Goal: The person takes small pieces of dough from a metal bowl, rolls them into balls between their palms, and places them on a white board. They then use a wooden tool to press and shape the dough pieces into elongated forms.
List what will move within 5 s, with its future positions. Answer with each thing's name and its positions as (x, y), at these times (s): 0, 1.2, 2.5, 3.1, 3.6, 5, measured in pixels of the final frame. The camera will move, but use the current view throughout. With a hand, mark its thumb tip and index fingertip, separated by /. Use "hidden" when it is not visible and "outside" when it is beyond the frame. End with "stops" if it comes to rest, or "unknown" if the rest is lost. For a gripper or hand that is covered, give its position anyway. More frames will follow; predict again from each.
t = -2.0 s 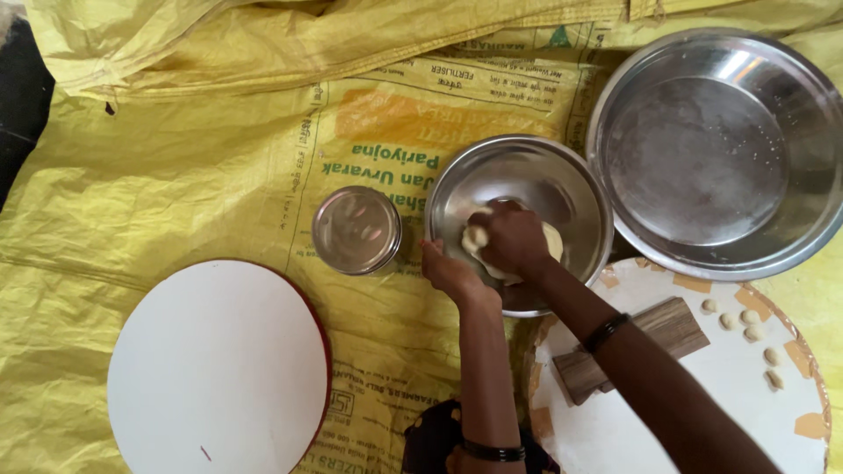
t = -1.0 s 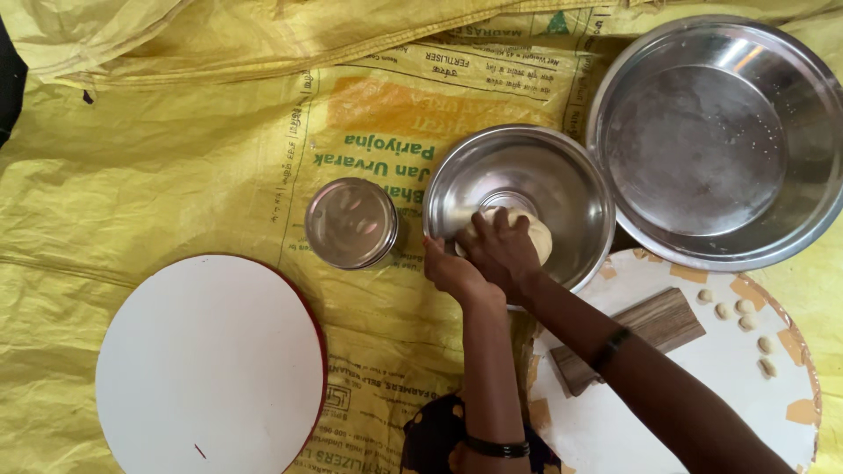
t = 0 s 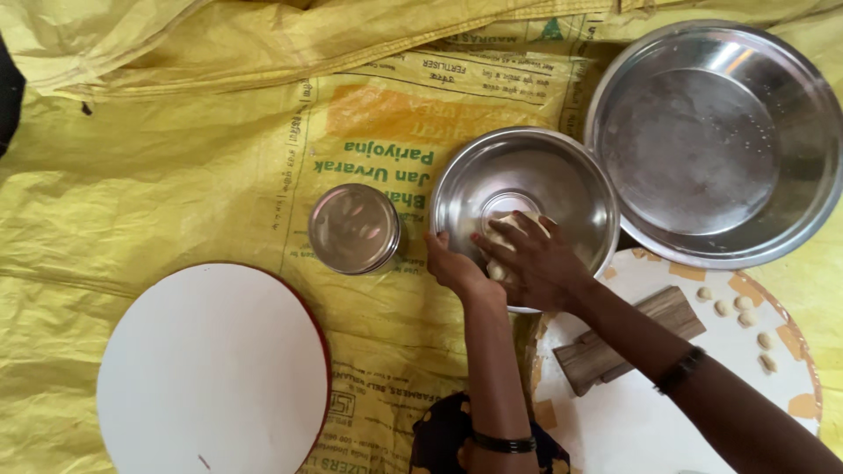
wooden shaping board: (628, 340) (628, 340) (628, 340) (628, 340) (628, 340) (662, 347)
small dough piece: (705, 294) (705, 294) (705, 294) (705, 294) (705, 294) (740, 339)
left hand: (426, 237)/(443, 230) (447, 220)/(449, 223) (438, 234)/(438, 236) (436, 227)/(436, 227) (446, 223)/(423, 226) (670, 387)/(649, 318)
right hand: (494, 293)/(473, 234) (519, 256)/(505, 218) (512, 250)/(521, 246) (532, 234)/(509, 216) (557, 250)/(535, 222) (744, 340)/(735, 321)

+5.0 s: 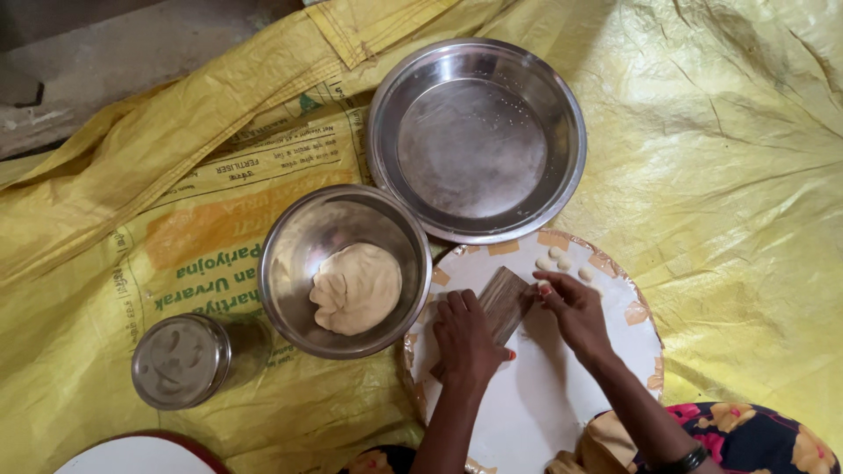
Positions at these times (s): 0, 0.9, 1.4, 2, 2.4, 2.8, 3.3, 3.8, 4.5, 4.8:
small dough piece: (541, 287) (545, 294) (546, 298) (527, 315) (522, 314) hidden hidden hidden (481, 312) (481, 308)
left hand: (509, 353)/(469, 303) (492, 333)/(462, 309) (479, 312)/(465, 320) (482, 311)/(466, 320) (482, 307)/(467, 319) (471, 298)/(465, 317) (469, 295)/(461, 316) stops
right hand: (542, 287)/(536, 274) (541, 296)/(544, 290) (542, 298)/(548, 285) (532, 315)/(521, 307) (531, 318)/(517, 313) (526, 315)/(519, 312) (493, 312)/(499, 307) (481, 313)/(487, 306) (474, 315)/(498, 311) (473, 312)/(502, 311)

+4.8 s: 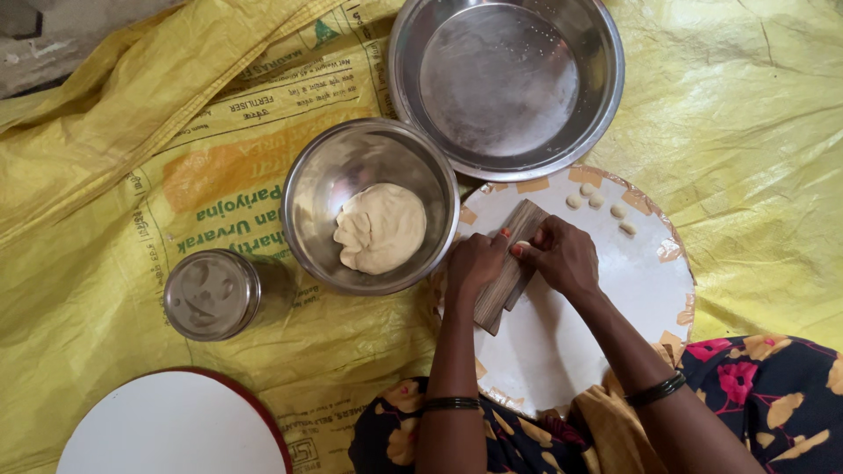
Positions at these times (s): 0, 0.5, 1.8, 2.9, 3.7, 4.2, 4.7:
small dough piece: (522, 245) (522, 241) (528, 237) (536, 228) (539, 222) (545, 215) (595, 198)
right hand: (513, 250)/(542, 249) (516, 244)/(547, 246) (528, 236)/(561, 234) (544, 222)/(565, 224) (536, 232)/(538, 216) (550, 215)/(546, 211) (597, 208)/(598, 201)

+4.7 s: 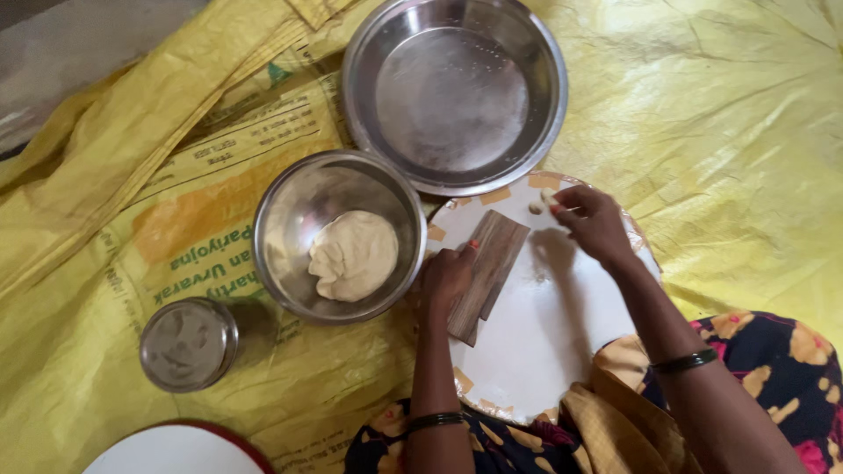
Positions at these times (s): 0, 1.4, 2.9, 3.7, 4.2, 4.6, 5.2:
small dough piece: (549, 200) hidden (589, 226) stops
small dough piece: hidden (559, 215) (491, 251) (490, 250) (494, 247) (497, 245) (503, 240)
right hand: (554, 209)/(555, 202) (560, 223)/(554, 213) (484, 255)/(507, 240) (487, 247)/(515, 237) (490, 243)/(521, 237) (494, 241)/(525, 238) (503, 236)/(532, 234)

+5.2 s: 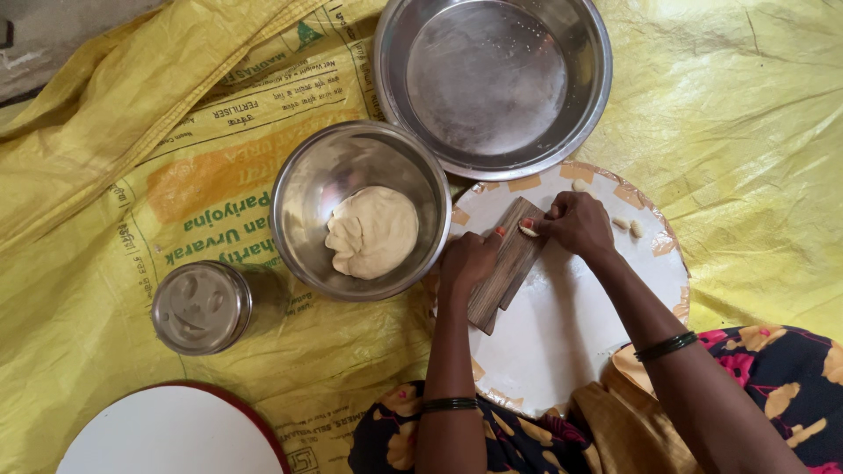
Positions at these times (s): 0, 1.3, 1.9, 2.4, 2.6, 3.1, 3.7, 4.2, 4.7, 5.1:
small dough piece: (528, 230) (534, 216) (570, 201) (621, 210) stops
small dough piece: (586, 196) (586, 196) (586, 196) (586, 196) (586, 196) (553, 230) hidden hidden (518, 239) (521, 239)
right hand: (529, 226)/(560, 226) (549, 204)/(561, 200) (567, 206)/(574, 201) (644, 196)/(642, 192) (606, 191)/(609, 186) (552, 233)/(548, 220) (514, 249)/(515, 240) (509, 247)/(532, 238) (512, 240)/(540, 237) (516, 234)/(543, 233)

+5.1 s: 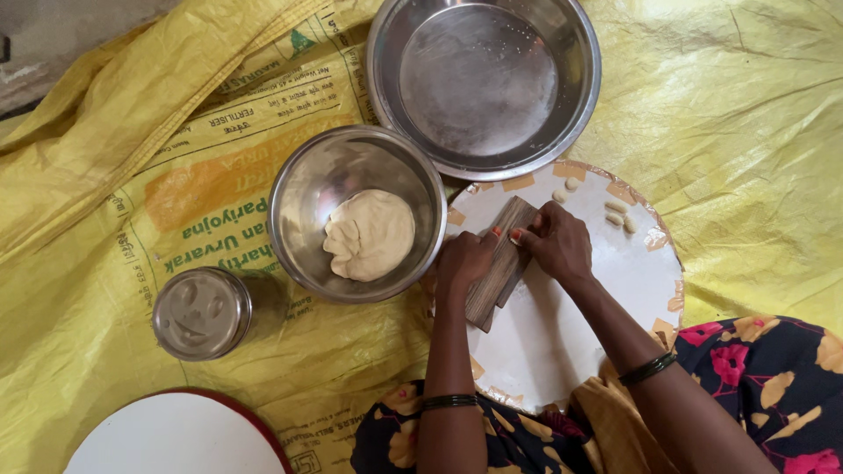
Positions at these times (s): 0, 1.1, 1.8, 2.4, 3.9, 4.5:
small dough piece: (518, 238) (524, 227) (528, 220) (530, 213) (588, 203) (588, 203)
small dough piece: (572, 183) (572, 183) (572, 183) (572, 183) (518, 241) hidden
right hand: (513, 234)/(540, 232) (526, 225)/(555, 226) (537, 213)/(552, 215) (527, 225)/(538, 209) (515, 242)/(514, 235) (507, 243)/(524, 233)

